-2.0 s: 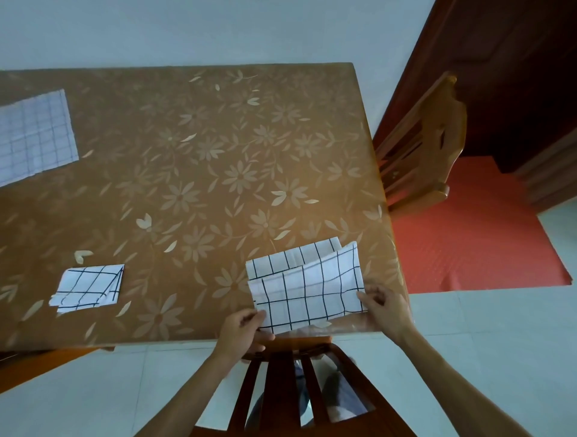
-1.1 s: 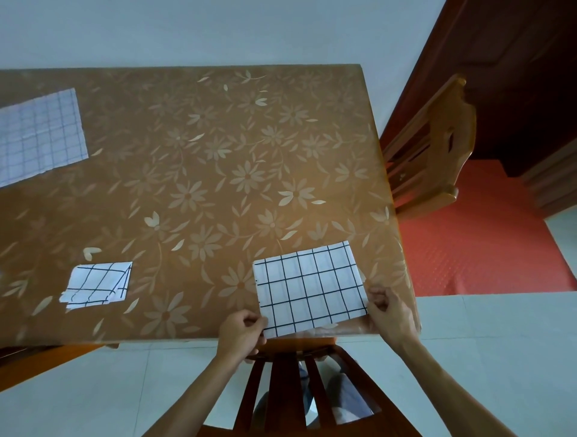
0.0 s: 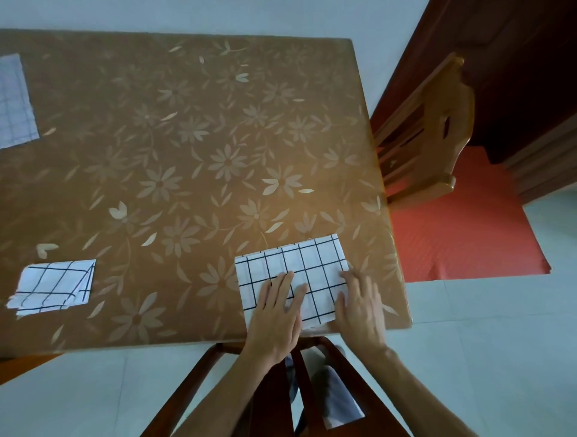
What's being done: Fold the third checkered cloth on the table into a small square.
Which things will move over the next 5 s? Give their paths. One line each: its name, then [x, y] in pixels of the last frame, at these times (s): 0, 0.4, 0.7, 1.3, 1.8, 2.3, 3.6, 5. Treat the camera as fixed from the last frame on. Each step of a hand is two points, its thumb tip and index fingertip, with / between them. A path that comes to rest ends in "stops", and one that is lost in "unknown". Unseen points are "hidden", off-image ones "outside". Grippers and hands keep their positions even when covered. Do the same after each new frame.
white checkered cloth: [294, 282] [295, 282] [295, 284] [298, 287] [296, 286] [293, 297] [280, 287] [282, 285]
left hand: [298, 309]/[300, 285] [296, 310]/[287, 278] [291, 312]/[281, 278] [322, 327]/[318, 320] [319, 326]/[320, 314] [288, 329]/[294, 320] [242, 321]/[248, 314] [277, 295]/[275, 268]
right hand: [344, 296]/[343, 274] [309, 288]/[315, 260] [329, 282]/[338, 254] [366, 318]/[357, 304] [366, 311]/[362, 305] [346, 322]/[345, 321] [314, 328]/[317, 312] [315, 294]/[325, 281]

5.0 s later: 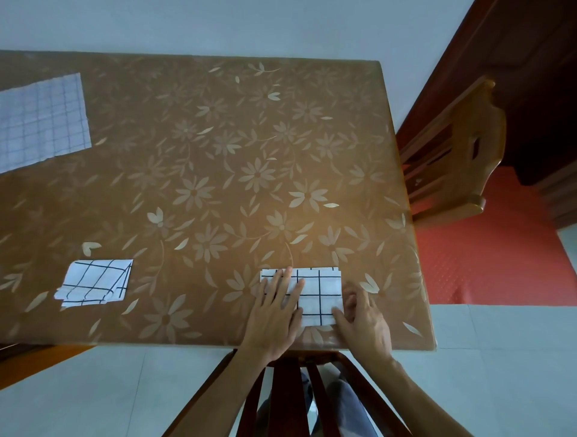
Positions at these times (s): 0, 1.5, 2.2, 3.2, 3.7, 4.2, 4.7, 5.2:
white checkered cloth: [305, 296] [302, 301] [300, 290] [298, 290] [296, 289] [296, 290] [301, 289] [290, 300]
left hand: [299, 306]/[298, 279] [280, 294]/[266, 295] [268, 313]/[278, 306] [276, 301]/[265, 283] [293, 308]/[292, 283] [286, 304]/[287, 276] [287, 280]/[272, 276] [279, 300]/[280, 279]
right hand: [337, 307]/[347, 295] [336, 342]/[313, 314] [323, 311]/[320, 311] [321, 291]/[329, 287] [303, 311]/[301, 280] [312, 304]/[319, 275] [315, 309]/[323, 298] [310, 307]/[300, 281]

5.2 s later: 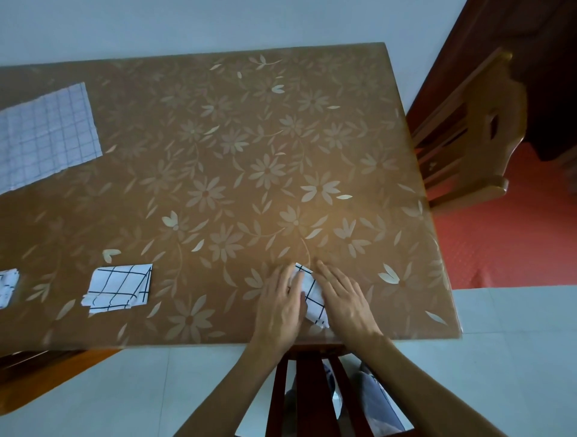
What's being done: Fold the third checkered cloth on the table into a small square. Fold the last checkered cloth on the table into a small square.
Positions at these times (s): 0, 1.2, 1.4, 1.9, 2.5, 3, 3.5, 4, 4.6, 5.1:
left hand: [299, 295]/[299, 275] [259, 356]/[254, 339] [238, 398]/[237, 374] outside/[85, 429] outside outside outside outside outside outside
right hand: [331, 301]/[318, 275] [341, 376]/[336, 347] [334, 426]/[328, 382] outside outside outside outside outside outside outside

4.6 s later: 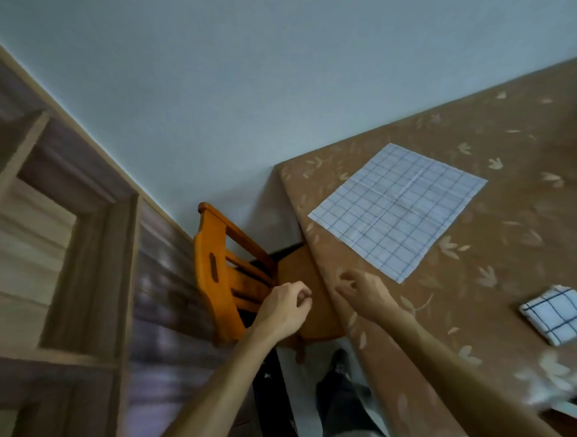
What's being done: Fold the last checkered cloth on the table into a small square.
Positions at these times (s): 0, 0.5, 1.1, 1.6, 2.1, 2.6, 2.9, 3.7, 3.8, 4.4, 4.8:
white checkered cloth: [398, 205] [398, 205] [395, 201] [386, 219] [365, 251] [372, 251] [376, 253] [378, 248] stops
left hand: [311, 296]/[312, 290] [361, 250]/[358, 233] [360, 241]/[357, 237] [324, 242]/[317, 240] [297, 256]/[302, 248] [331, 214]/[331, 212] [349, 204]/[341, 207] [366, 245]/[372, 235] [366, 244]/[370, 234] [348, 242]/[352, 223] [347, 237]/[349, 218]
right hand: [338, 283]/[341, 276] [390, 280]/[398, 260] [397, 260]/[399, 261] [398, 272]/[398, 276] [412, 266]/[406, 272] [415, 254]/[438, 258] [427, 256]/[446, 253] [408, 244]/[415, 236] [385, 251]/[393, 239] [392, 273]/[410, 260] [418, 279]/[432, 276]

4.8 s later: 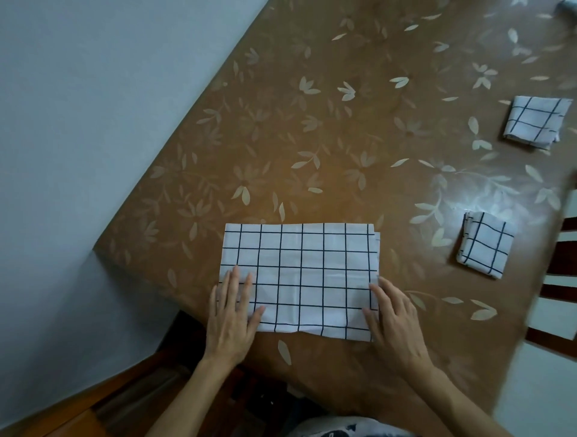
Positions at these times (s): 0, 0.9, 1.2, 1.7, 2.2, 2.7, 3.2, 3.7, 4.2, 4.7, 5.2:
white checkered cloth: [300, 279] [306, 293] [308, 301] [309, 297] [308, 301] [307, 299] [290, 318] [258, 328] [284, 354] [283, 337] [285, 324]
left hand: [261, 305]/[246, 274] [226, 339]/[222, 337] [253, 339]/[238, 321] [310, 340]/[299, 308] [315, 343]/[299, 306] [357, 359]/[359, 352] [312, 387]/[315, 379] [245, 377]/[249, 388] [226, 374]/[249, 383] [234, 360]/[238, 352] [235, 343]/[229, 335]
right hand: [367, 308]/[373, 285] [382, 345]/[395, 358] [374, 345]/[377, 323] [330, 342]/[334, 309] [379, 331]/[382, 297] [395, 329]/[379, 297] [374, 323]/[353, 294] [355, 365]/[322, 334] [340, 418]/[325, 380] [328, 334]/[335, 331] [330, 321]/[337, 298]

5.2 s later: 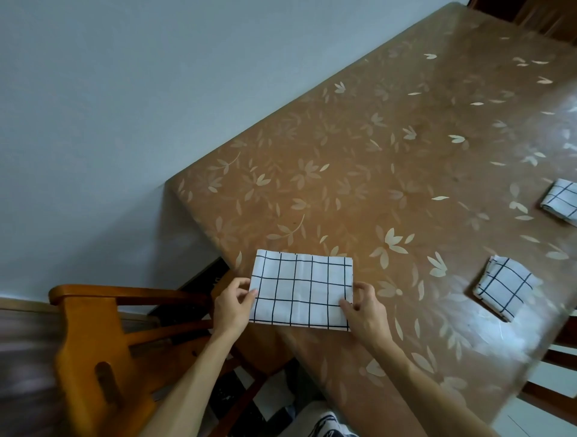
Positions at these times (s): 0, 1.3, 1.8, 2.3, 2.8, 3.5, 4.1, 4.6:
white checkered cloth: [302, 289] [307, 289] [305, 290] [308, 290] [306, 290] [305, 290] [327, 316] [336, 300]
left hand: [254, 290]/[250, 283] [261, 293]/[255, 307] [249, 297]/[243, 303] [288, 288]/[272, 258] [261, 297]/[250, 300] [266, 325]/[277, 321] [288, 331]/[298, 316] [306, 328]/[303, 336]
right hand: [344, 298]/[355, 284] [285, 307]/[285, 279] [323, 305]/[332, 276] [322, 303]/[330, 275] [323, 307]/[330, 278] [316, 334]/[312, 319] [369, 338]/[359, 333] [369, 325]/[362, 315]

